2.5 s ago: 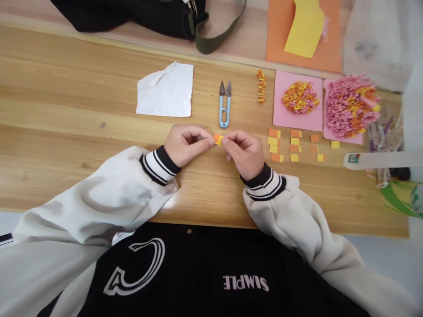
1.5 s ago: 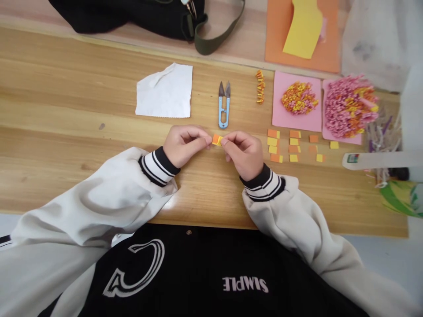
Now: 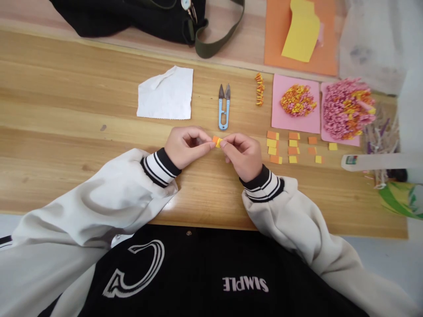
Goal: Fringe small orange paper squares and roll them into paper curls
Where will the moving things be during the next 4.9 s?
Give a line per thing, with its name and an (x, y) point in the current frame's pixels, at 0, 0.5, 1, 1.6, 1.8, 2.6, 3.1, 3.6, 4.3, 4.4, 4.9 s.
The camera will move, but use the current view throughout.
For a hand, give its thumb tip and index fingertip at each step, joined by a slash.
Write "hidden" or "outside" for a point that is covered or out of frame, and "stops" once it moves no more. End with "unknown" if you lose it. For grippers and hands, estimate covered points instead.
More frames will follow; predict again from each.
left hand: (221, 145)/(210, 148) (219, 142)/(211, 148) (220, 147)/(211, 148) (220, 149)/(212, 148) (220, 148)/(211, 149) (223, 152)/(210, 149) (218, 145)/(212, 144) (213, 147)/(216, 150) (216, 144)/(212, 146) stops

